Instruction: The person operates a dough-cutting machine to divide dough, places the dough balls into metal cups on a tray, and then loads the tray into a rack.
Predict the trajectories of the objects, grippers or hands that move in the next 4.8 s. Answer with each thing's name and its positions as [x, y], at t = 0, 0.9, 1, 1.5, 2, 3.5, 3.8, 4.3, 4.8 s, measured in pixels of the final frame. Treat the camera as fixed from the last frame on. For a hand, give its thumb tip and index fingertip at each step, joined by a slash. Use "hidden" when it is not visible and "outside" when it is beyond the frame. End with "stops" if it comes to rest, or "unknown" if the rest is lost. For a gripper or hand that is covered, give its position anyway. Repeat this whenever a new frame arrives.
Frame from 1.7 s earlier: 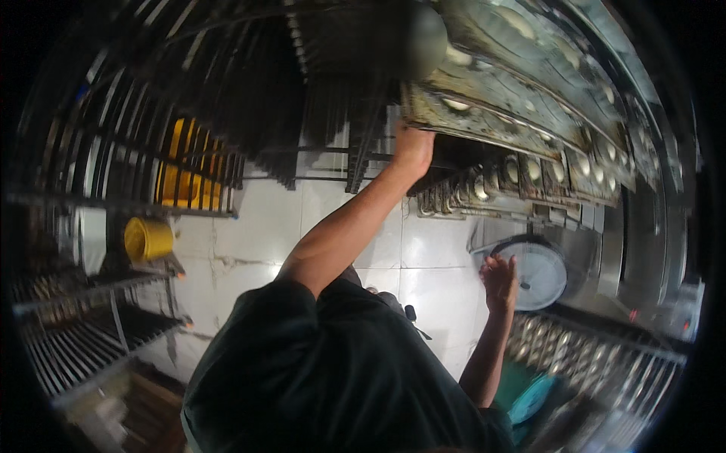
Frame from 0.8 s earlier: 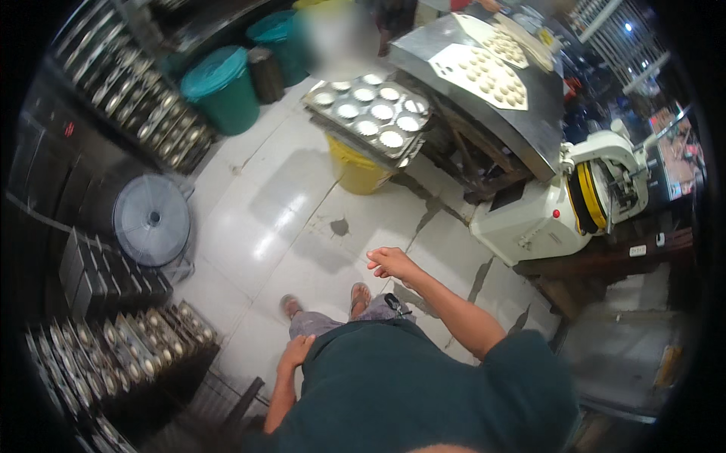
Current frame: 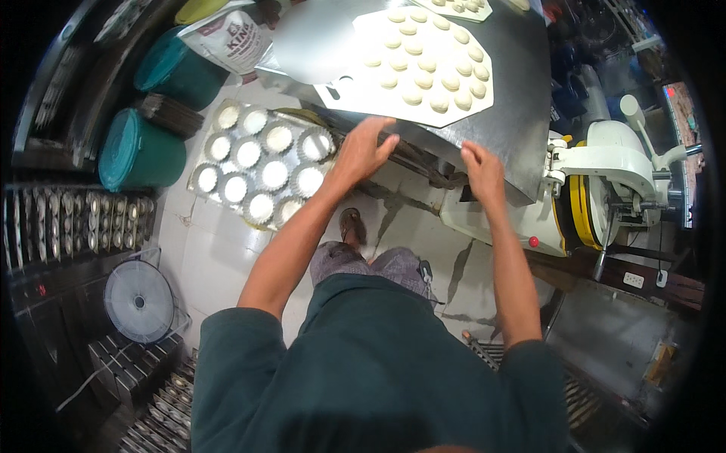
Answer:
dough ball: [478, 89] [478, 89] [465, 47] [528, 96] [529, 131] hidden hidden hidden hidden
dough ball: [463, 101] [463, 101] [463, 101] [479, 105] hidden hidden hidden hidden hidden
left hand: [394, 140]/[389, 120] [338, 49]/[325, 37] [426, 67]/[419, 47] [488, 93]/[492, 82] [510, 122]/[509, 117] [504, 103]/[510, 99] [513, 90]/[518, 87] [509, 89]/[518, 82] [502, 82]/[507, 78]
right hand: [464, 151]/[467, 144] [470, 72]/[470, 61] [466, 63]/[463, 46] [521, 105]/[525, 95] [522, 131]/[524, 129] [517, 127]/[519, 124] [528, 111]/[529, 108] stops

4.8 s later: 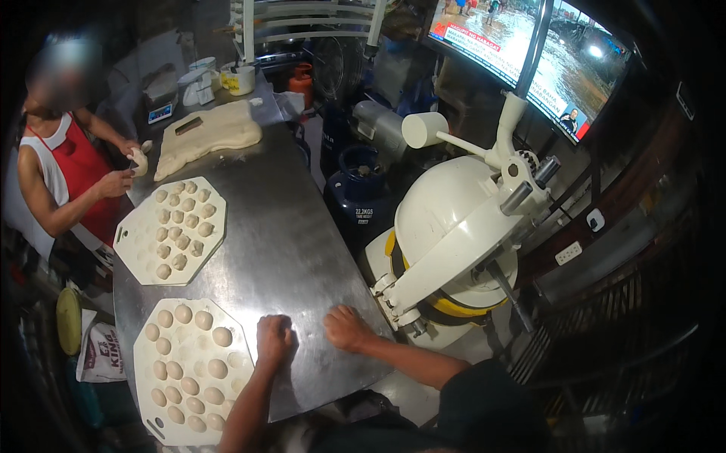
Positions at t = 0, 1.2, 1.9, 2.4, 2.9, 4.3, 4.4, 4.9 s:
dough ball: hidden [318, 328] [323, 327] [327, 327] [303, 314] outside outside [229, 451]
dough ball: hidden hidden [279, 305] [282, 325] [285, 345] outside outside outside
dough ball: hidden hidden hidden hidden hidden [214, 452] outside [228, 447]
left hand: [287, 331]/[287, 323] [297, 331]/[296, 323] [283, 306]/[269, 294] [291, 303]/[273, 292] [296, 351]/[284, 342] outside outside outside
right hand: [328, 328]/[328, 324] [311, 328]/[312, 326] [300, 308]/[308, 302] [313, 312]/[312, 304] [300, 312]/[295, 303] [224, 452]/[212, 450] outside [230, 448]/[220, 442]

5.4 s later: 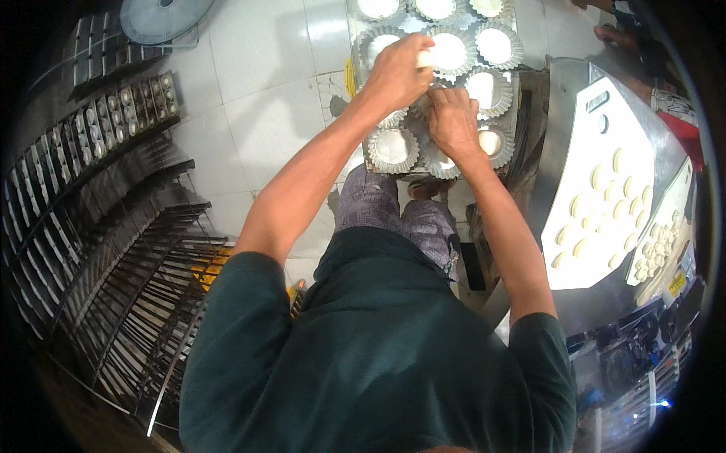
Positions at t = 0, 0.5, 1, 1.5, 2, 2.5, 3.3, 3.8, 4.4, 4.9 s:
fluted metal cup: [487, 91] [487, 91] [472, 98] [497, 170] [521, 217] [515, 212] [486, 95] stops
fluted metal cup: [489, 6] [489, 6] [489, 6] [489, 6] [489, 6] [489, 6] [489, 6] [489, 6] outside [535, 82]
dough ball: [469, 128] [433, 105] stops
dough ball: [425, 58] [452, 50] [443, 46] stops
left hand: [429, 65]/[427, 42] [446, 59]/[453, 39] [450, 73]/[470, 65] [479, 165]/[511, 128] [511, 226]/[549, 192] [513, 216]/[548, 191] [485, 66]/[484, 62] [480, 19]/outside [489, 18]/outside [526, 127]/[524, 28]
right hand: [436, 109]/[430, 93] [504, 103]/[516, 95] [487, 111]/[488, 110] [505, 165]/[541, 144] [530, 205]/[558, 179] [520, 196]/[561, 165] [499, 168]/[511, 155] [495, 144]/[503, 134] [504, 116]/[512, 108] [567, 96]/[560, 75]

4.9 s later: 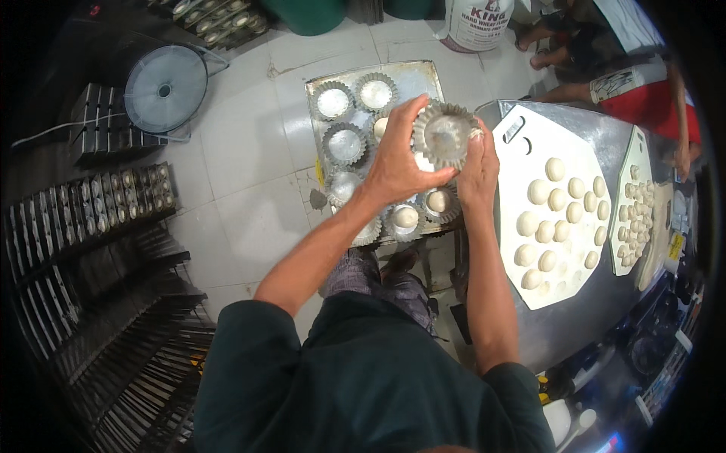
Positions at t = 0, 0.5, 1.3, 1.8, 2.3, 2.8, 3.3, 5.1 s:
fluted metal cup: [445, 135] [460, 266] [477, 322] [479, 324] [498, 340] [496, 361] [498, 346] [498, 361]
left hand: [448, 172]/[424, 97] [427, 224]/[465, 216] [459, 308]/[490, 270] [457, 320]/[496, 272] [483, 326]/[522, 289] [506, 327]/[533, 309] [507, 318]/[530, 303] [489, 347]/[516, 297]
right hand: [473, 135]/[468, 120] [476, 257]/[494, 227] [479, 298]/[513, 263] [498, 285]/[538, 253] [506, 294]/[552, 260] [505, 321]/[558, 286] [496, 323]/[544, 278] [494, 330]/[494, 330]

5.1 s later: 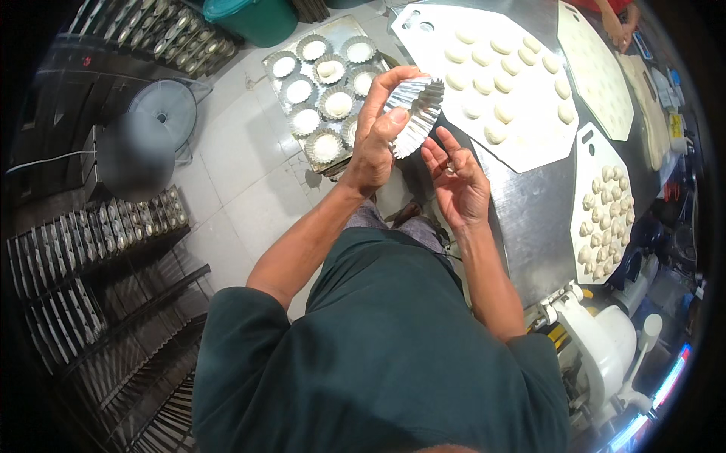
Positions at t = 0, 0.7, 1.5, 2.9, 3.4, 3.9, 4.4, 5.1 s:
fluted metal cup: [413, 114] [443, 146] [529, 230] [480, 169] [488, 177] [493, 184] [501, 192] [510, 201]
left hand: [401, 113]/[413, 73] [418, 124]/[446, 104] [541, 213]/[549, 200] [462, 142]/[484, 139] [503, 168]/[509, 159] [506, 193]/[512, 174] [513, 193]/[519, 181] [521, 198]/[526, 187]
right hand: [457, 164]/[457, 164] [471, 170]/[458, 179] [455, 295]/[445, 296] [501, 306]/[490, 287] [498, 190]/[500, 181] [489, 187]/[494, 185] [496, 202]/[503, 201] [500, 205]/[508, 195]

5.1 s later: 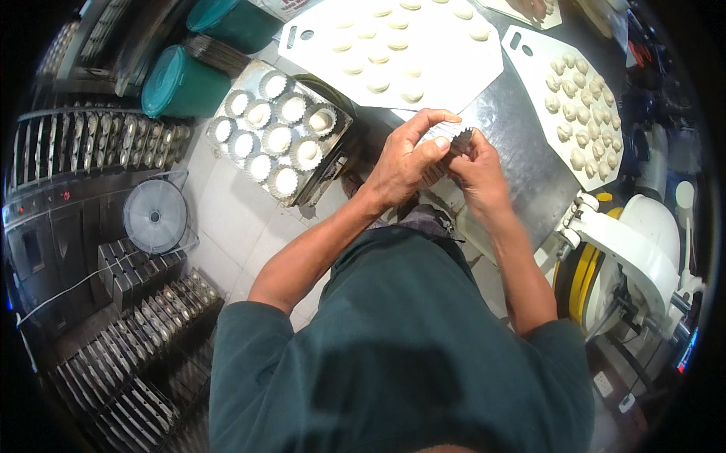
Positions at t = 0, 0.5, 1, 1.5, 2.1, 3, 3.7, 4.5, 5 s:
fluted metal cup: [447, 147] [442, 143] [442, 147] [449, 153] [427, 154] [321, 160] [254, 72] [257, 67] [257, 67]
left hand: [443, 140]/[454, 124] [442, 134]/[453, 121] [441, 132]/[451, 115] [447, 140]/[456, 125] [421, 164]/[427, 115] [301, 156]/[314, 136] [248, 67]/[245, 66] [251, 113]/[229, 89] [251, 114]/[229, 89]
right hand: [445, 156]/[448, 142] [446, 151]/[450, 142] [458, 144]/[459, 146] [458, 152]/[463, 154] [437, 147]/[437, 134] [389, 155]/[392, 143] [362, 173]/[365, 161] [248, 89]/[232, 74] [248, 94]/[232, 76]

